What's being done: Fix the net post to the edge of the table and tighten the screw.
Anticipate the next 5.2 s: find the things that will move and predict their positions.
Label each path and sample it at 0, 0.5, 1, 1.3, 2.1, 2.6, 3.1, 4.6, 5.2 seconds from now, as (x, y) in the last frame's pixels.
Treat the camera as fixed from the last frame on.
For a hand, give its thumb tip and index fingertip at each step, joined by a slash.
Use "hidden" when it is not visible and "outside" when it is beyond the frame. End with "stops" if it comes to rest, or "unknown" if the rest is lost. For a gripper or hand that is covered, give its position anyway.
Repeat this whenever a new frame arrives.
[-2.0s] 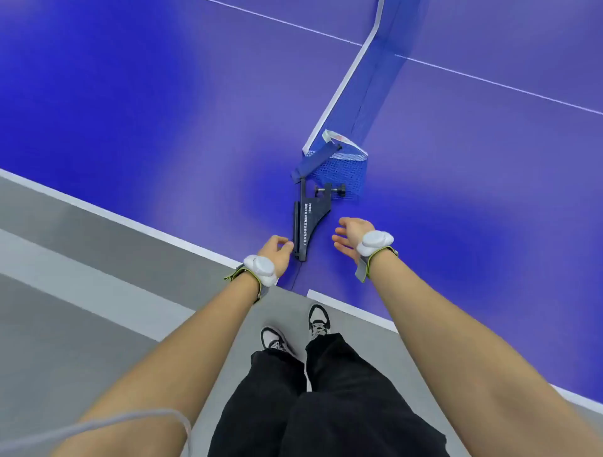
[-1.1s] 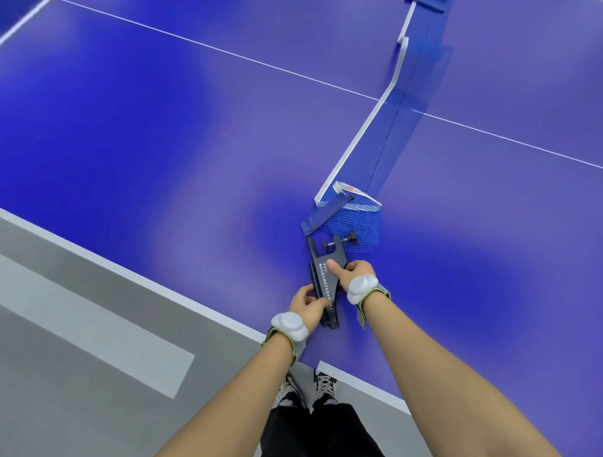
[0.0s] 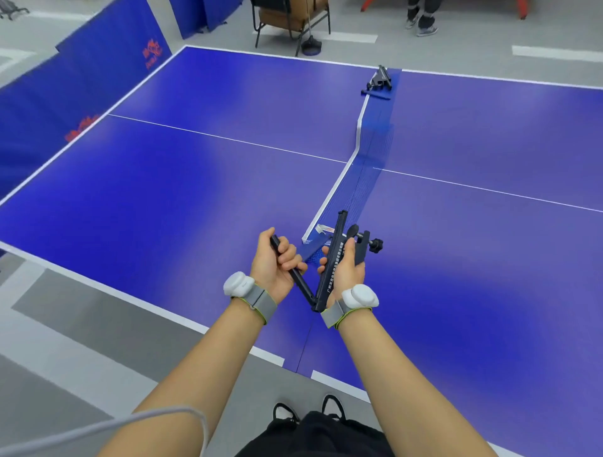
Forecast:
black net post with clamp: (335, 264) (354, 262) (353, 266) (352, 274) (275, 339) (254, 417) (267, 417) (287, 403) (289, 403)
left hand: (278, 230)/(281, 252) (268, 236)/(273, 263) (274, 239)/(275, 267) (276, 237)/(287, 269) (273, 354)/(275, 349) (251, 439)/(253, 433) (260, 435)/(262, 430) (280, 416)/(282, 415) (292, 431)/(296, 432)
right hand: (349, 239)/(335, 249) (375, 248)/(358, 252) (371, 250)/(356, 254) (369, 255)/(351, 258) (304, 326)/(296, 340) (295, 382)/(287, 391) (290, 392)/(284, 387) (300, 374)/(298, 373) (299, 368)/(294, 356)

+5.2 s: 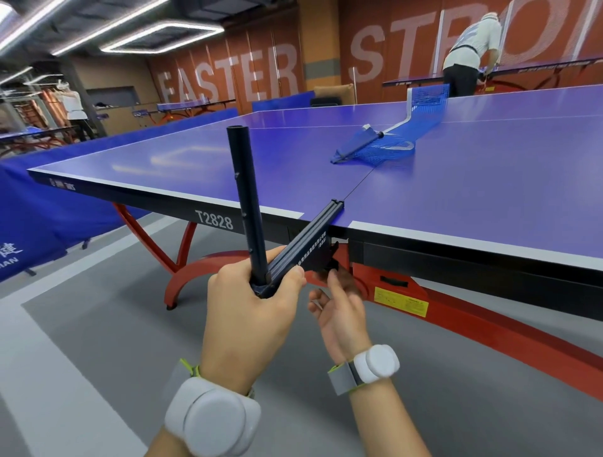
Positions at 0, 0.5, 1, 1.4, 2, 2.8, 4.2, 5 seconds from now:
left hand: (303, 265)/(310, 254) (295, 269)/(297, 263) (293, 270)/(304, 281) (289, 267)/(290, 273) (290, 266)/(292, 274) (292, 263)/(295, 267) (290, 267)/(298, 276) (292, 263)/(295, 270)
right hand: (328, 272)/(322, 266) (331, 271)/(317, 271) (332, 267)/(317, 265) (335, 270)/(313, 267) (335, 266)/(310, 265) (336, 257)/(323, 277) (336, 261)/(310, 264) (342, 255)/(323, 272)

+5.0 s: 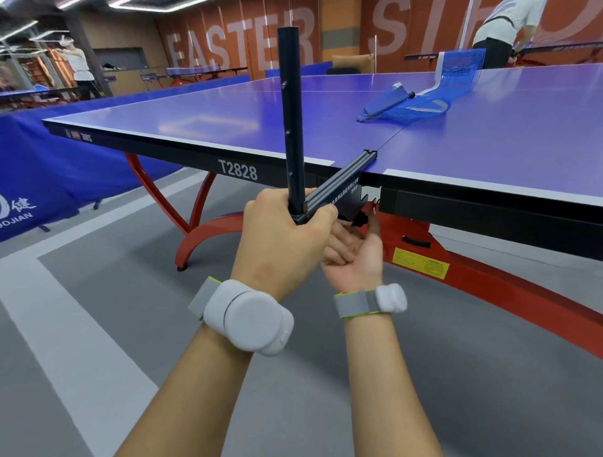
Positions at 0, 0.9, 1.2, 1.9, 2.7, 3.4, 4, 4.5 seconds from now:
left hand: (326, 202)/(326, 211) (322, 206)/(331, 213) (325, 204)/(322, 215) (322, 207)/(326, 218) (322, 210)/(325, 222) (329, 223)/(327, 227) (276, 225)/(288, 213) outside
right hand: (366, 211)/(346, 225) (360, 214)/(328, 215) (364, 211)/(352, 231) (361, 211)/(346, 229) (363, 217)/(343, 230) (364, 218)/(347, 236) (356, 263)/(350, 261) outside

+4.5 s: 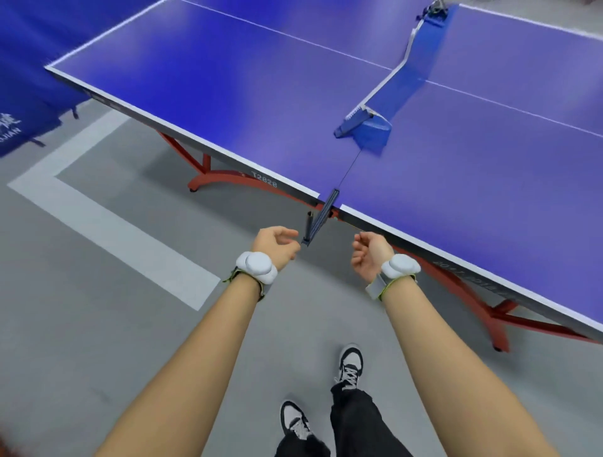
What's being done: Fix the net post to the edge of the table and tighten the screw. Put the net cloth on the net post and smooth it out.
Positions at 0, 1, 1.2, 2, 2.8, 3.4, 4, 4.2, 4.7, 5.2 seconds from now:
blue table tennis net with white trim: (407, 79) (407, 79) (407, 79) (405, 75) (398, 74) (415, 47) (404, 58) (403, 64) (409, 75) (413, 72)
left hand: (295, 248)/(297, 238) (323, 181)/(330, 178) (324, 187)/(332, 182) (346, 127)/(339, 128) (331, 153)/(326, 149) (340, 135)/(336, 136) (318, 188)/(315, 186) (314, 208)/(312, 199) (310, 210)/(308, 208) (309, 215)/(309, 211)
right hand: (359, 239)/(356, 240) (398, 170)/(394, 169) (399, 147)/(395, 145) (368, 124)/(366, 120) (349, 137)/(358, 134) (348, 86)/(353, 98) (329, 117)/(323, 139) (319, 132)/(318, 151) (319, 148)/(318, 165) (317, 155)/(321, 173)

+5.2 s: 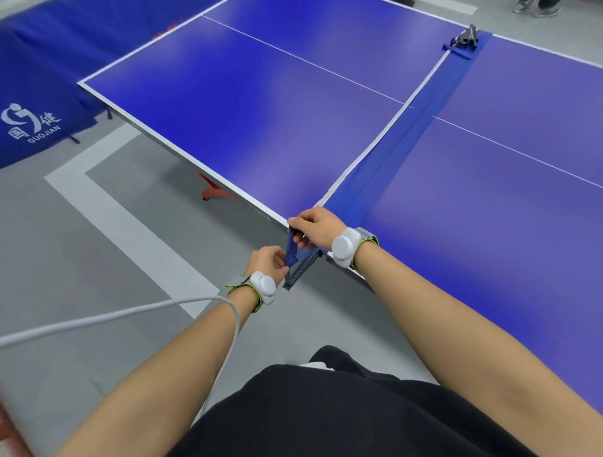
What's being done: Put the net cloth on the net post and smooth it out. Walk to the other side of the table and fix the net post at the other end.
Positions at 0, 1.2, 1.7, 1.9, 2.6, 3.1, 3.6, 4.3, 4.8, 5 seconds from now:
blue table tennis net with white trim: (400, 141) (392, 144) (400, 137) (404, 137) (442, 129) (573, 64) stops
left hand: (283, 270)/(284, 266) (281, 275)/(285, 273) (284, 281)/(283, 274) (283, 274)/(287, 269) (287, 266)/(286, 267) (347, 247)/(346, 247) (494, 345)/(481, 354) outside outside outside
right hand: (291, 219)/(295, 235) (274, 251)/(282, 256) (283, 276)/(293, 271) (291, 276)/(289, 263) (312, 263)/(307, 246) (405, 262)/(396, 256) outside unknown

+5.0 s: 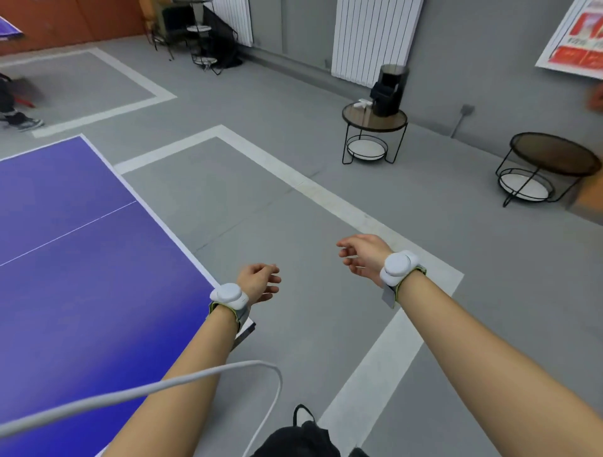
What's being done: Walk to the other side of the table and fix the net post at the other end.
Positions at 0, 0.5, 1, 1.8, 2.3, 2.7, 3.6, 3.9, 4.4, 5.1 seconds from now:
left hand: (273, 268)/(278, 276) (255, 185)/(259, 190) (211, 148)/(215, 152) (127, 105)/(130, 109) (87, 84)/(91, 85) (55, 79)/(58, 81) outside outside outside outside
right hand: (342, 246)/(339, 249) (291, 170)/(289, 172) (238, 119)/(237, 122) (147, 86)/(147, 89) (101, 62)/(101, 65) (61, 60)/(62, 62) outside outside outside outside

